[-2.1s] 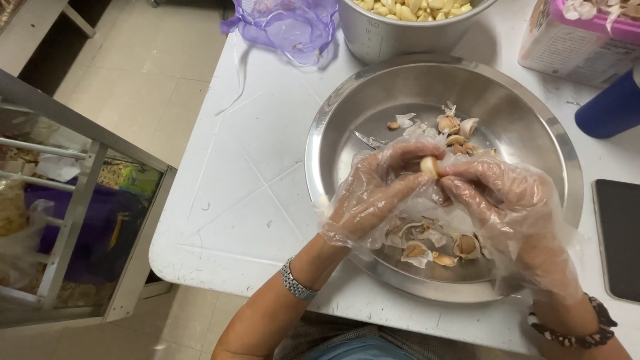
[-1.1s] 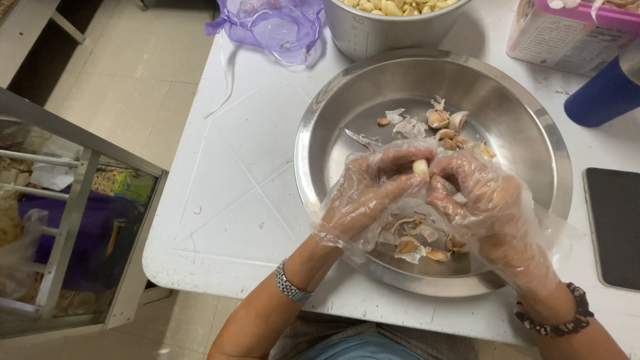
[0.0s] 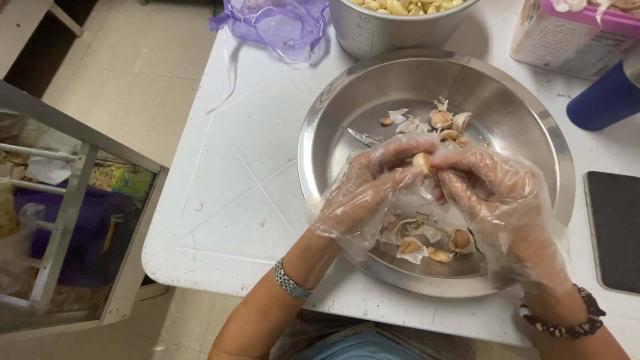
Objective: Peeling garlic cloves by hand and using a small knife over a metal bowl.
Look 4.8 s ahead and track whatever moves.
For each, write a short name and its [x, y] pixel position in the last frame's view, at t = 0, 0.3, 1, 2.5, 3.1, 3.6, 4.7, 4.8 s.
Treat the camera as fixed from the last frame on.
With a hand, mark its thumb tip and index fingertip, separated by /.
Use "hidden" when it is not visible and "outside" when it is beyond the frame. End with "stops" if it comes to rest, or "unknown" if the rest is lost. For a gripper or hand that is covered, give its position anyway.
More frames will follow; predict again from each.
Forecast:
small pale garlic clove: [422, 163] [422, 164] [420, 168] [425, 165] [423, 163] [413, 173] [418, 190] [418, 190]
left hand: [418, 171]/[434, 147] [421, 166]/[433, 151] [422, 176]/[430, 152] [425, 177]/[437, 151] [416, 164]/[430, 151] [407, 161]/[415, 177] [421, 170]/[417, 184] [423, 170]/[419, 185]
right hand: [440, 178]/[430, 163] [439, 181]/[432, 164] [440, 196]/[438, 175] [441, 177]/[438, 167] [439, 183]/[436, 166] [425, 177]/[420, 163] [430, 216]/[430, 187] [427, 206]/[428, 189]

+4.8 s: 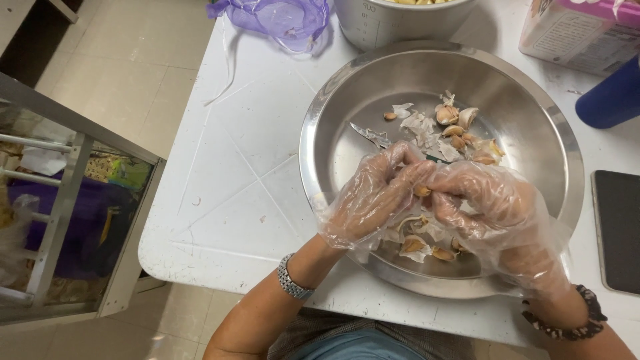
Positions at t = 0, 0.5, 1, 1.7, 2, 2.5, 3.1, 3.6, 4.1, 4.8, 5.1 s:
small pale garlic clove: [423, 189] [424, 181] [425, 172] [429, 175] [431, 174] [435, 178] [432, 170] [435, 169] [435, 177] [426, 170] [425, 164]
left hand: [430, 169]/[425, 184] [432, 174]/[440, 154] [424, 174]/[441, 165] [425, 183]/[435, 166] [427, 182]/[432, 162] [430, 186]/[439, 166] [427, 172]/[441, 159] [431, 171]/[440, 153] [427, 174]/[448, 162] [420, 169]/[438, 157] [428, 174]/[438, 154]
right hand: [432, 205]/[433, 188] [447, 187]/[442, 183] [460, 169]/[453, 170] [445, 184]/[441, 171] [448, 190]/[442, 174] [450, 191]/[449, 181] [449, 181]/[442, 166] [452, 173]/[445, 170] [455, 181]/[446, 177] [455, 170]/[449, 168] [452, 171]/[442, 156]

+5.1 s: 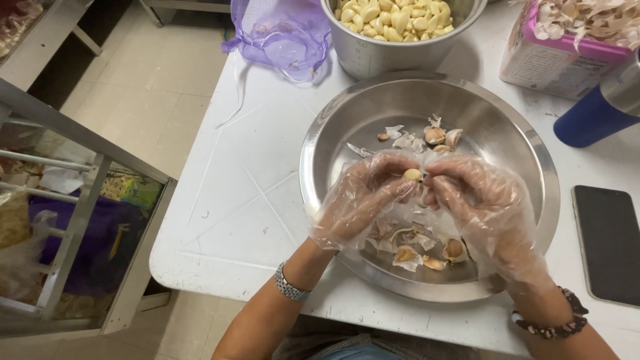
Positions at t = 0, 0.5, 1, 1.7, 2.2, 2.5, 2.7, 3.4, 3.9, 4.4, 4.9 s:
small pale garlic clove: [412, 176] [411, 181] [412, 185] [416, 184] [409, 176] [415, 180] [416, 180] [406, 176] [383, 136] hidden hidden
left hand: [413, 184]/[423, 166] [409, 186]/[413, 170] [416, 188]/[419, 183] [411, 191]/[429, 177] [409, 179]/[414, 164] [417, 184]/[421, 167] [417, 182]/[427, 170] [399, 170]/[404, 167] [373, 125]/[380, 124] [400, 34]/[394, 16] [436, 107]/[441, 119]
right hand: [437, 182]/[428, 169] [430, 197]/[421, 178] [427, 197]/[417, 193] [433, 192]/[429, 193] [432, 187]/[423, 173] [439, 191]/[429, 177] [434, 187]/[429, 185] [434, 192]/[434, 179] [465, 186]/[450, 173] [471, 161]/[464, 158] [488, 151]/[477, 146]

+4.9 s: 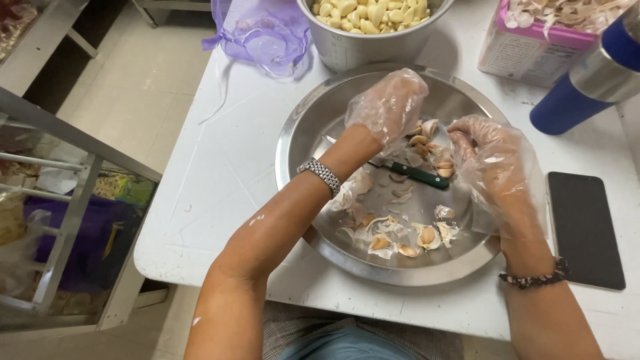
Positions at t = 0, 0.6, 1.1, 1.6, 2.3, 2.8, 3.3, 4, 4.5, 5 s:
unpeeled garlic piece with papery skin: [414, 129] [428, 127] [389, 165] [391, 168] [394, 171] [391, 162] [393, 165] [386, 155] [394, 163] hidden
left hand: [409, 99]/[415, 111] [416, 121]/[430, 127] [385, 166]/[390, 151] [386, 176]/[385, 160] [380, 171]/[390, 160] [390, 173]/[398, 151] [363, 182]/[391, 147] [387, 159]/[398, 150] [365, 168]/[390, 148] [395, 172]/[416, 181]
right hand: [456, 140]/[445, 136] [432, 140]/[432, 116] [393, 179]/[392, 153] [395, 190]/[391, 153] [396, 184]/[396, 178] [389, 190]/[386, 157] [410, 199]/[416, 165] [388, 172]/[375, 151] [393, 188]/[394, 197] [408, 166]/[403, 174]

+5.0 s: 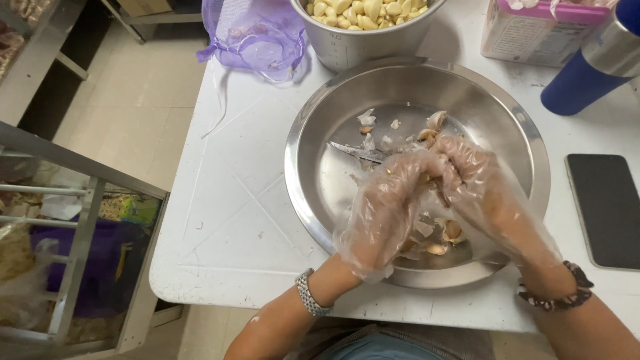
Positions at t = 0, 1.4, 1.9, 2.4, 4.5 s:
unpeeled garlic piece with papery skin: hidden [401, 160] [365, 143] [378, 154] [405, 144]
left hand: [421, 176]/[443, 183] [397, 164]/[410, 151] [360, 143]/[370, 129] [374, 152]/[393, 145] [352, 180]/[394, 131]
right hand: [431, 167]/[426, 175] [417, 167]/[403, 157] [395, 151]/[385, 135] [387, 163]/[379, 145] [415, 177]/[421, 160]

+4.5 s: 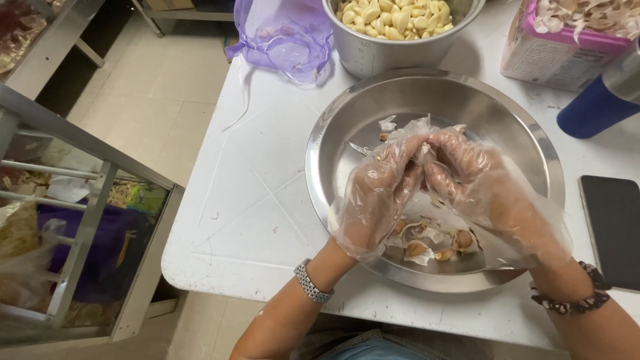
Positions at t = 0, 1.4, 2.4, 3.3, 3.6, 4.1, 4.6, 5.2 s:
unpeeled garlic piece with papery skin: [425, 152] [429, 151] hidden [408, 162] [405, 163] [413, 167] stops
left hand: [379, 180]/[419, 138] [430, 174]/[415, 157] [370, 162]/[406, 148] [408, 164]/[410, 152] [404, 163]/[403, 159] [411, 170]/[407, 160] [412, 171]/[416, 159] [415, 171]/[422, 161]
right hand: [430, 186]/[436, 170] [423, 167]/[414, 163] [428, 180]/[424, 165] [447, 178]/[419, 171] [432, 201]/[413, 182] [421, 179]/[417, 178] [427, 171]/[422, 179] [459, 157]/[464, 152]

